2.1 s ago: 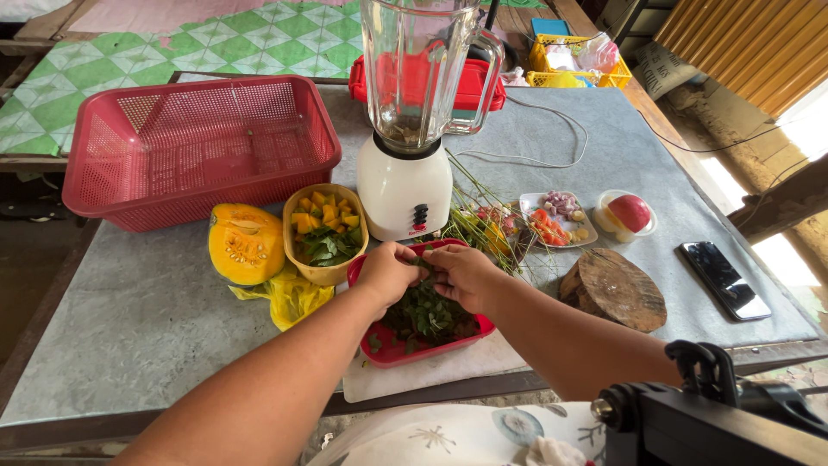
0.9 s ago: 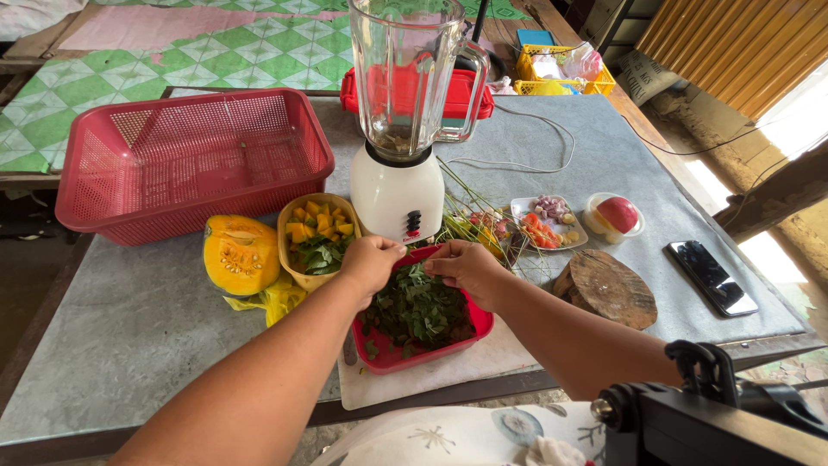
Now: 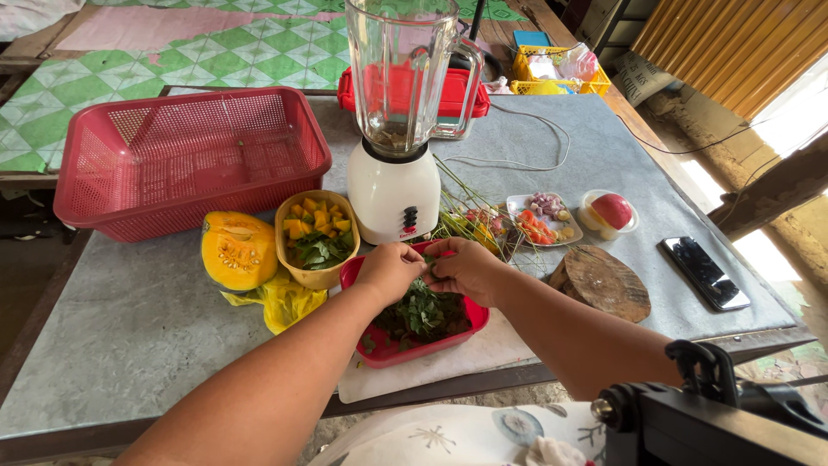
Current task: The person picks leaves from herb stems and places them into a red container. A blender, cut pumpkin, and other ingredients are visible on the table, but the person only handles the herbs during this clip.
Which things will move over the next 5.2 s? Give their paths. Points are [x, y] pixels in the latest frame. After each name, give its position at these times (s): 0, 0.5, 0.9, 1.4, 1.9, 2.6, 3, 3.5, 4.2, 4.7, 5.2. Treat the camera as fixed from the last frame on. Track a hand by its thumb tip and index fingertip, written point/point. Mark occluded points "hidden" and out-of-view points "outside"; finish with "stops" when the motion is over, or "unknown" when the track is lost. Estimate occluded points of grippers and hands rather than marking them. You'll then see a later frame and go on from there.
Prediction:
leafy green herb sprig: [427, 265] [422, 264] [416, 260] [418, 259] [420, 263] [414, 266] [417, 265] [484, 236] hidden hidden hidden
left hand: [424, 264]/[418, 266] [420, 266]/[415, 272] [416, 251]/[414, 260] [406, 249]/[403, 257] [419, 266]/[414, 257] [407, 266]/[401, 267] [419, 267]/[411, 267] [419, 298]/[421, 295] [411, 258]/[408, 265] stops
right hand: [434, 268]/[428, 252] [427, 273]/[421, 242] [420, 254]/[424, 254] [425, 257]/[431, 257] [424, 259]/[429, 259] [421, 267]/[422, 263] [420, 264]/[422, 261] [490, 246]/[494, 228] [425, 245]/[417, 251] [421, 251]/[421, 254] [406, 273]/[405, 259]

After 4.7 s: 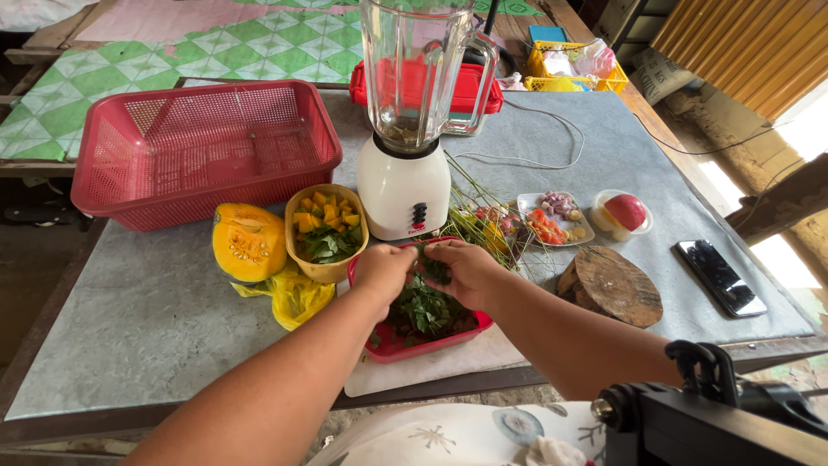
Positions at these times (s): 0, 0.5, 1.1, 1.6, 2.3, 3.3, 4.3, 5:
leafy green herb sprig: [431, 267] [419, 255] [411, 252] [408, 253] [422, 264] [471, 225] hidden hidden
left hand: [416, 250]/[413, 262] [418, 248]/[411, 258] [412, 244]/[406, 254] [396, 244]/[390, 252] [413, 266]/[406, 250] [418, 258]/[414, 260] [428, 246]/[428, 249] [423, 247]/[419, 256]
right hand: [430, 246]/[430, 249] [414, 268]/[413, 254] [410, 252]/[416, 250] [420, 258]/[425, 257] [429, 257]/[434, 257] [472, 234]/[475, 236] [437, 229]/[431, 239] [431, 241]/[431, 239]

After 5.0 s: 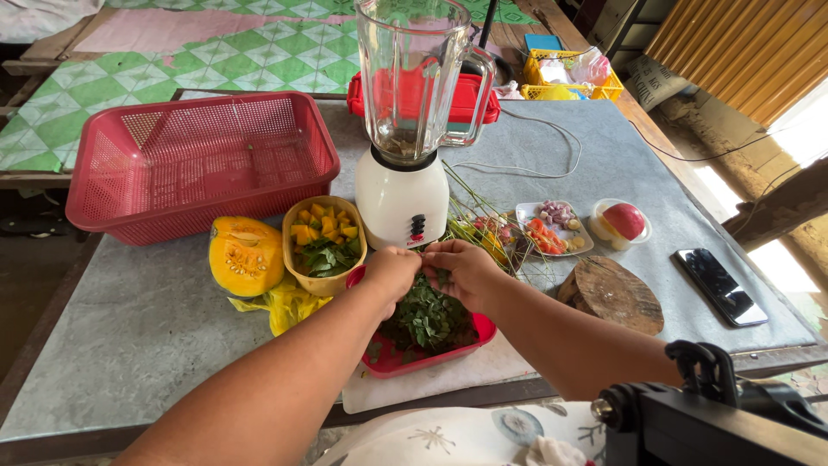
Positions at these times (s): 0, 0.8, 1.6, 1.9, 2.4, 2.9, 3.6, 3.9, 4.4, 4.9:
leafy green herb sprig: [431, 268] [424, 262] [414, 261] [459, 236] hidden hidden hidden hidden hidden hidden
left hand: [421, 259]/[417, 268] [411, 252]/[409, 258] [409, 257]/[409, 264] [390, 280]/[399, 277] [410, 285]/[410, 281] [409, 272]/[411, 269] [416, 255]/[409, 256] [412, 269]/[411, 263] [407, 268]/[401, 269] [393, 276]/[394, 274]
right hand: [429, 253]/[429, 251] [421, 257]/[425, 255] [420, 267]/[424, 265] [464, 237]/[468, 236] [448, 265]/[443, 257] [431, 261]/[429, 264] [429, 263]/[427, 262] [416, 281]/[405, 258] [415, 272]/[419, 270] [422, 269]/[424, 270]

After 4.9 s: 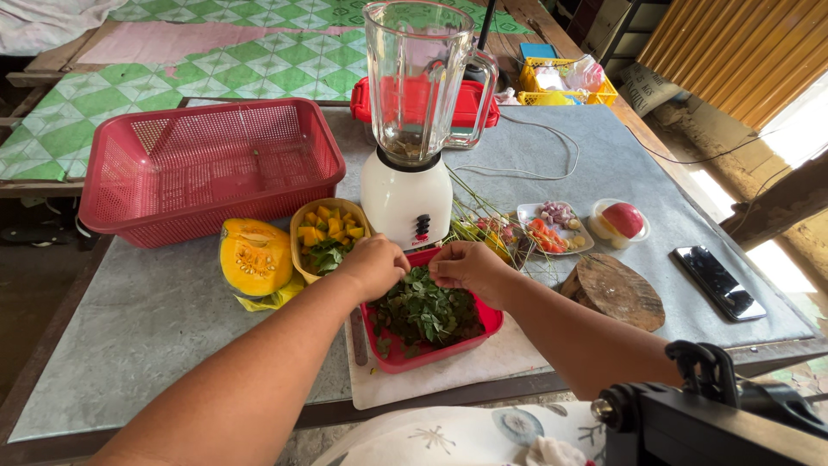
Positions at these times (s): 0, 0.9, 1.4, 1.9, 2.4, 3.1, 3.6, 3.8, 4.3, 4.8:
leafy green herb sprig: [419, 274] [427, 266] [424, 259] [426, 263] [497, 229] hidden hidden hidden hidden hidden
left hand: [403, 272]/[404, 270] [418, 257]/[415, 261] [413, 255]/[408, 259] [421, 258]/[416, 259] [391, 292]/[396, 294] [421, 274]/[417, 270] [422, 260]/[415, 265] [412, 260]/[403, 264] [406, 272]/[404, 273] [425, 273]/[422, 267]
right hand: [432, 264]/[433, 265] [426, 255]/[423, 258] [432, 257]/[435, 257] [431, 269]/[434, 265] [503, 231]/[506, 216] [433, 275]/[430, 269] [429, 260]/[429, 261] [431, 264]/[435, 265] [436, 256]/[426, 269] [428, 270]/[418, 257]

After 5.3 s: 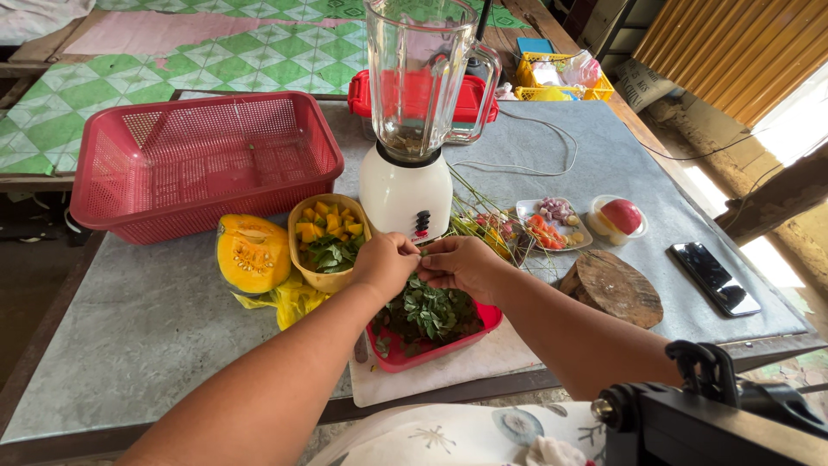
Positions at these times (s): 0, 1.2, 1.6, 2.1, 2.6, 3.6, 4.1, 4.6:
leafy green herb sprig: [423, 260] [419, 262] [419, 269] [427, 262] [448, 245] hidden hidden hidden
left hand: [417, 257]/[414, 255] [408, 256]/[404, 261] [416, 267]/[409, 271] [417, 272]/[420, 261] [426, 266]/[415, 270] [436, 273]/[429, 277] [431, 270]/[427, 275] [431, 256]/[415, 259]
right hand: [424, 258]/[420, 256] [430, 271]/[432, 261] [426, 268]/[426, 266] [437, 261]/[437, 260] [453, 248]/[455, 247] [475, 225]/[471, 239] [437, 242]/[423, 255] [426, 268]/[429, 272]

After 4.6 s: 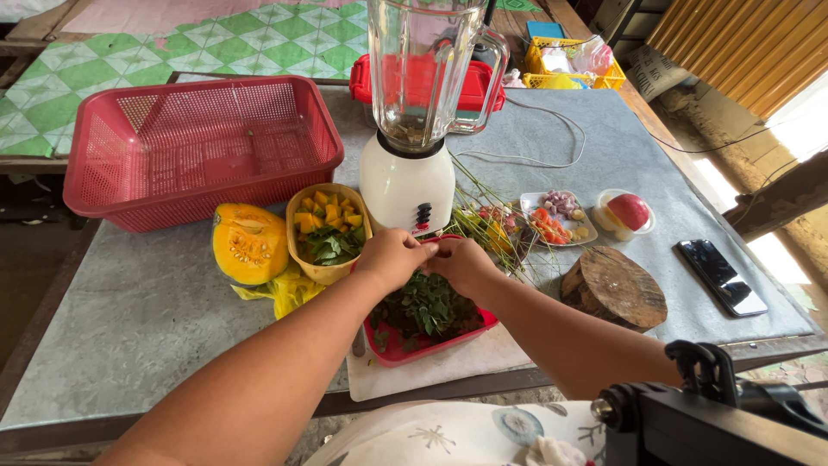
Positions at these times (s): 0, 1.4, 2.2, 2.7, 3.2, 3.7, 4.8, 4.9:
leafy green herb sprig: [428, 260] [416, 254] [427, 256] [421, 246] [485, 231] hidden hidden hidden
left hand: [429, 250]/[413, 253] [388, 226]/[385, 233] [425, 240]/[419, 255] [410, 230]/[403, 239] [434, 277]/[422, 271] [424, 276]/[418, 274] [419, 253]/[417, 261] [419, 253]/[415, 262]
right hand: [424, 262]/[426, 266] [425, 258]/[430, 256] [431, 252]/[434, 249] [436, 259]/[443, 259] [486, 230]/[496, 233] [479, 231]/[475, 235] [432, 251]/[428, 252] [430, 244]/[425, 252]

